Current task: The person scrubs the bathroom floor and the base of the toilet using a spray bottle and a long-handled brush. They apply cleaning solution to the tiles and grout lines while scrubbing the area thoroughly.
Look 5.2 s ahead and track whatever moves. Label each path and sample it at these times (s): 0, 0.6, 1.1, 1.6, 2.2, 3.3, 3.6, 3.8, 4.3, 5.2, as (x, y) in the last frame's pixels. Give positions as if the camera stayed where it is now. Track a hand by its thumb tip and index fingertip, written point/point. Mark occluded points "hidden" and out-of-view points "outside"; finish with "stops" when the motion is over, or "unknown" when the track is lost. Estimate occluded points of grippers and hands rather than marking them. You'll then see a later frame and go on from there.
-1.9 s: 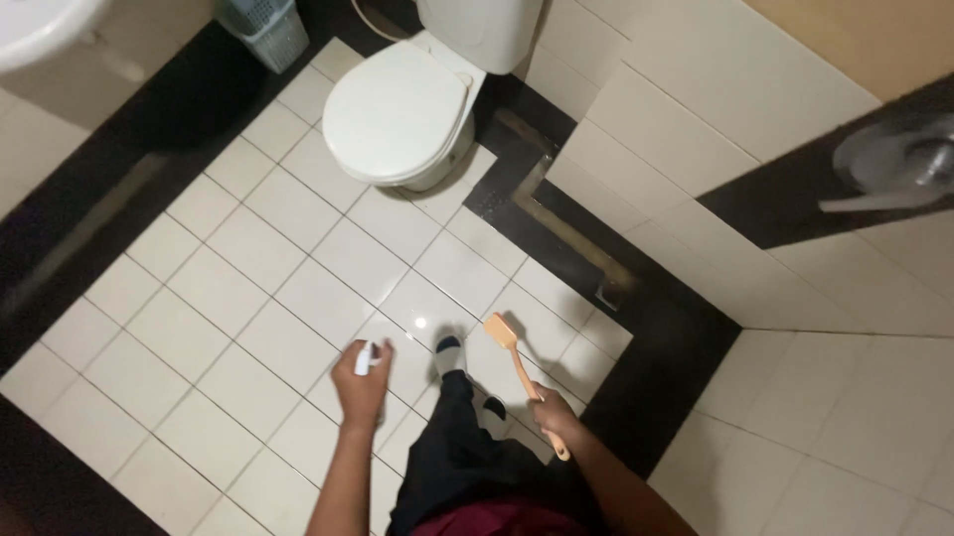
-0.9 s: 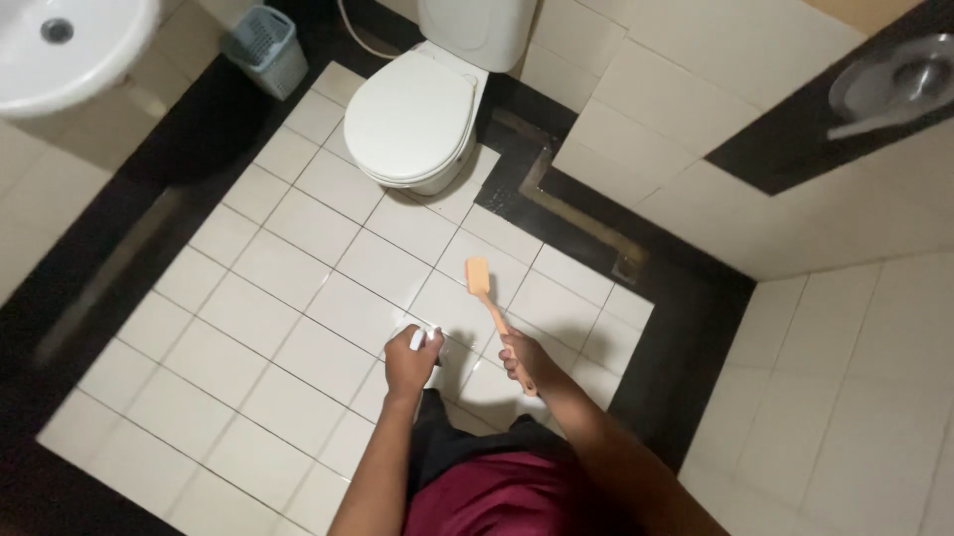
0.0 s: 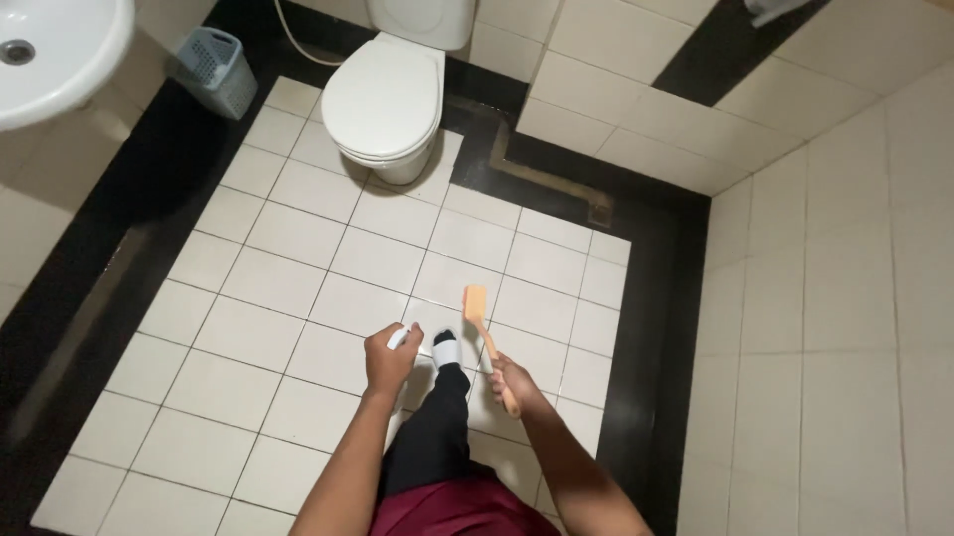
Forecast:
orange long-handled scrub brush: (489, 345) (497, 395) (413, 338) (398, 308) (477, 283) (446, 284) (493, 319) (424, 298) (478, 310) (439, 286)
white spray bottle: (398, 351) (329, 351) (271, 279) (307, 259) (368, 252) (398, 259) (389, 271) (387, 275) (383, 272) (377, 267)
left hand: (416, 329)/(410, 346) (350, 322)/(342, 339) (299, 263)/(291, 269) (329, 250)/(324, 252) (384, 249)/(380, 249) (414, 257)/(410, 257) (404, 271)/(398, 271) (402, 275)/(396, 274) (398, 272)/(393, 271) (392, 268)/(386, 268)
right hand: (494, 360)/(492, 355) (499, 409)/(496, 403) (410, 350)/(416, 346) (390, 320)/(405, 317) (465, 300)/(472, 296) (451, 317)/(454, 304) (477, 334)/(487, 332) (431, 332)/(432, 330) (463, 327)/(473, 321) (445, 317)/(448, 310)

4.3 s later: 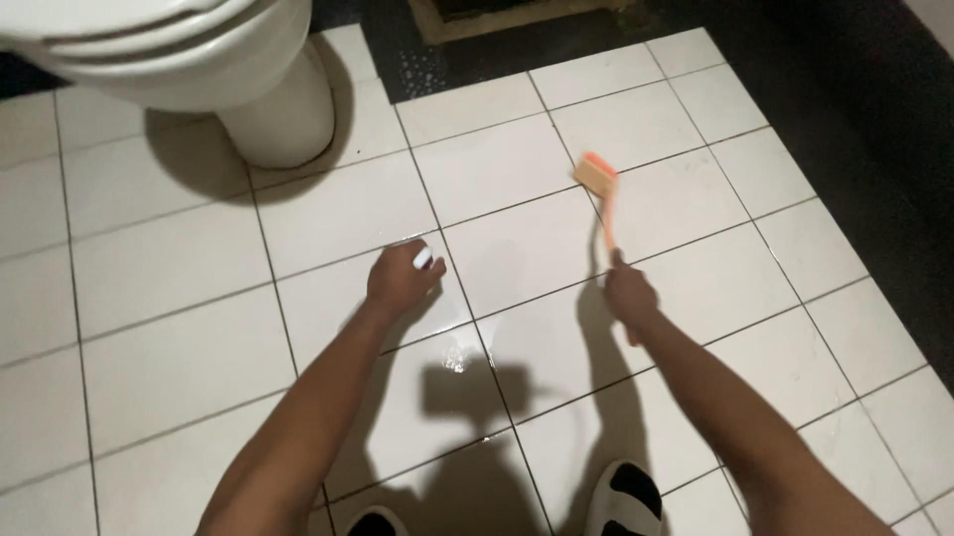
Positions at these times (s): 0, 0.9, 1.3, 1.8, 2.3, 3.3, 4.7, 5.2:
orange long-handled scrub brush: (610, 238) (525, 240) (564, 246) (694, 233) (533, 240) (389, 213) (538, 226) (606, 248)
white spray bottle: (410, 284) (393, 284) (442, 280) (426, 288) (416, 298) (358, 329) (395, 279) (425, 278)
left hand: (437, 264)/(426, 271) (421, 265)/(409, 273) (468, 264)/(456, 273) (452, 271)/(439, 279) (440, 281)/(429, 288) (378, 308)/(369, 318) (416, 257)/(411, 268) (448, 259)/(439, 268)
right hand: (609, 282)/(611, 263) (582, 283)/(571, 271) (612, 292)/(598, 268) (688, 282)/(695, 262) (590, 281)/(573, 262) (434, 247)/(410, 227) (568, 274)/(560, 250) (661, 305)/(643, 277)

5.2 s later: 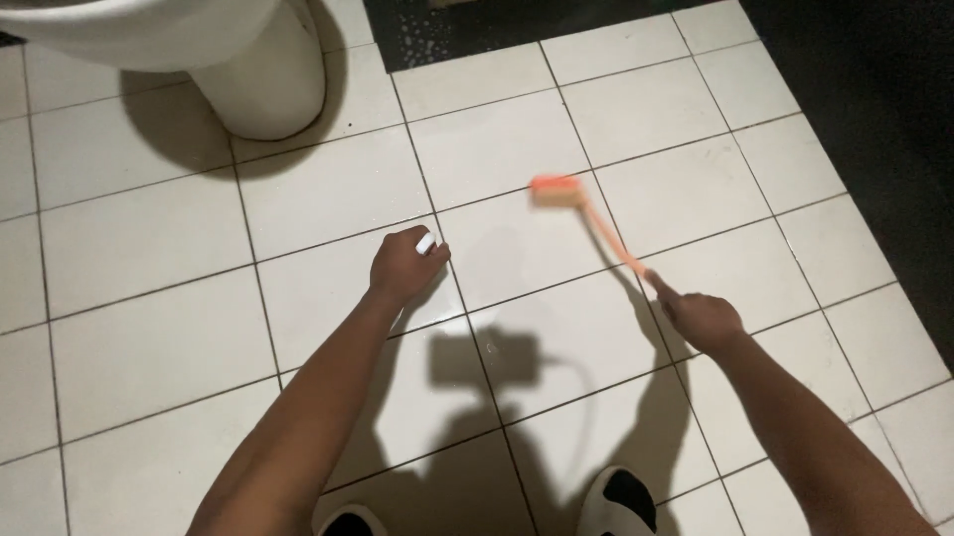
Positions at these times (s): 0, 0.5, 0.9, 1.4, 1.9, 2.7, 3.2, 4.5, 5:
orange long-handled scrub brush: (613, 243) (594, 257) (558, 202) (556, 194) (538, 186) (341, 262) (474, 270) (636, 295) (560, 302)
white spray bottle: (414, 270) (447, 272) (436, 275) (364, 274) (277, 299) (283, 305) (351, 289) (506, 307) (512, 294)
left hand: (440, 250)/(430, 259) (472, 255)/(460, 264) (464, 252)/(447, 265) (369, 202)/(367, 224) (274, 228)/(273, 246) (310, 254)/(300, 269) (387, 244)/(375, 257) (552, 277)/(540, 280) (564, 255)/(547, 262)
right hand: (668, 308)/(651, 276) (666, 311)/(645, 286) (588, 242)/(580, 222) (592, 232)/(584, 213) (565, 221)/(562, 202) (419, 294)/(423, 287) (556, 306)/(524, 279) (668, 371)/(661, 364) (602, 363)/(601, 353)

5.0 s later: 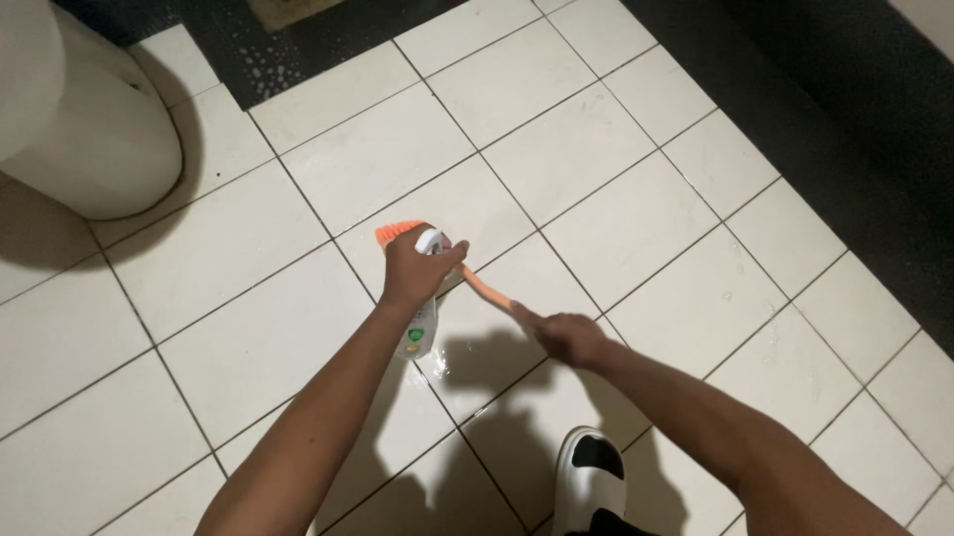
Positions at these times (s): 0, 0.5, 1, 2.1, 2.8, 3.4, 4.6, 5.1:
orange long-handled scrub brush: (483, 289) (635, 214) (507, 305) (292, 246) (254, 329) (245, 269) (138, 268) (113, 254)
white spray bottle: (422, 298) (401, 311) (378, 308) (171, 513) (26, 462) (88, 402) (87, 452) (85, 460)
left hand: (461, 245)/(447, 257) (444, 269)/(428, 268) (412, 268)/(402, 266) (189, 444)/(176, 456) (32, 420)/(39, 430) (75, 364)/(88, 373) (92, 423)/(92, 432) (91, 432)/(92, 440)
right hand: (537, 335)/(537, 325) (629, 266)/(634, 244) (594, 330)/(568, 315) (351, 288)/(354, 285) (342, 323)/(299, 315) (321, 263)/(292, 249) (188, 281)/(175, 263) (167, 274)/(164, 257)

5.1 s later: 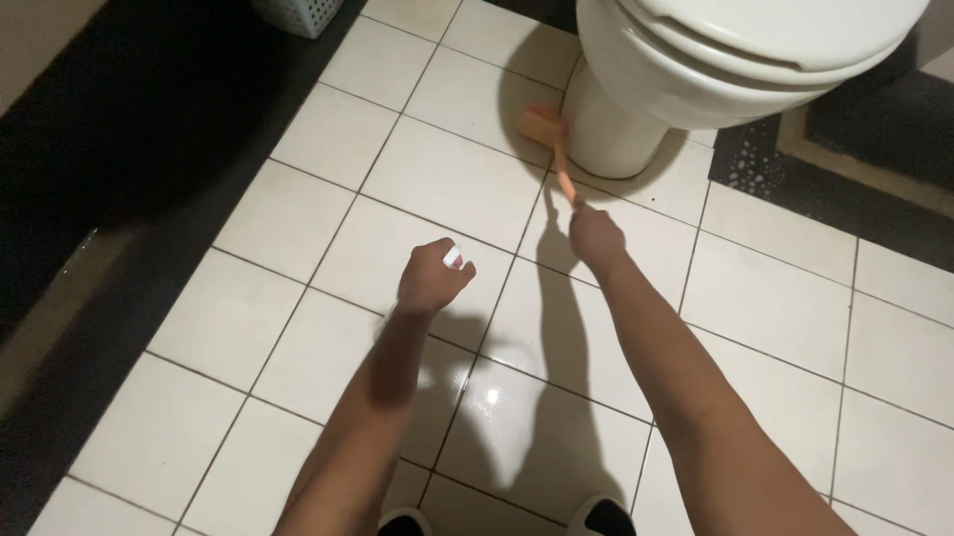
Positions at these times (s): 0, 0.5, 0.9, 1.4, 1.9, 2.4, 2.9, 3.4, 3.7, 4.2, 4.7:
orange long-handled scrub brush: (565, 180) (586, 218) (632, 249) (579, 203) (689, 247) (657, 264) (577, 230) (490, 202) (483, 196) (489, 180) (481, 171)
white spray bottle: (443, 278) (444, 275) (466, 273) (456, 280) (465, 276) (471, 278) (455, 263) (451, 233) (447, 199) (431, 161) (437, 110)
left hand: (464, 269)/(456, 272) (468, 264)/(458, 266) (488, 261)/(480, 264) (482, 271)/(470, 273) (491, 265)/(481, 266) (496, 269)/(485, 270) (482, 254)/(470, 254) (503, 174)/(484, 173) (504, 143)/(482, 148) (468, 114)/(459, 129) (460, 99)/(456, 100)
right hand: (576, 223)/(578, 208) (606, 266)/(603, 243) (652, 301)/(650, 275) (597, 246)/(597, 222) (723, 300)/(723, 277) (667, 309)/(671, 280) (601, 284)/(598, 255) (480, 259)/(494, 219) (469, 236)/(481, 212) (494, 236)/(495, 200) (487, 232)/(496, 197)

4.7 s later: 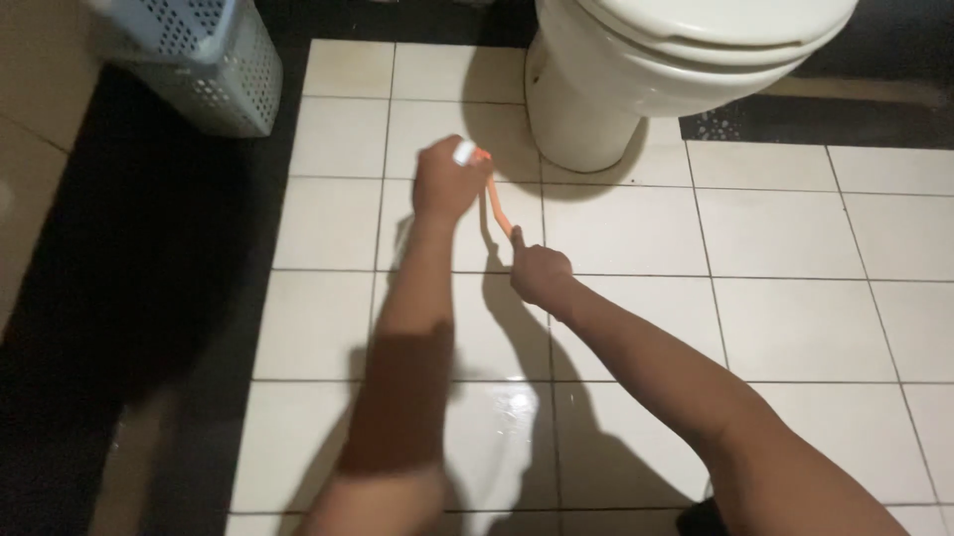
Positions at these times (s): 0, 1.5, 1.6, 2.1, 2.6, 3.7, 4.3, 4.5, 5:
orange long-handled scrub brush: (501, 217) (542, 212) (525, 224) (448, 246) (455, 204) (443, 105) (373, 144) (378, 191) (473, 177)
white spray bottle: (455, 182) (433, 223) (437, 221) (398, 233) (358, 240) (337, 248) (336, 243) (322, 244) (312, 232)
left hand: (475, 165)/(468, 166) (454, 207)/(448, 210) (457, 203)/(452, 208) (403, 178)/(399, 190) (362, 185)/(359, 196) (348, 223)/(346, 230) (350, 217)/(344, 227) (333, 216)/(329, 226) (330, 202)/(323, 213)
right hand: (528, 273)/(522, 236) (555, 257)/(554, 235) (544, 278)/(541, 248) (494, 293)/(480, 264) (486, 244)/(484, 225) (449, 133)/(452, 144) (398, 175)/(401, 174) (417, 211)/(420, 224) (497, 218)/(495, 211)

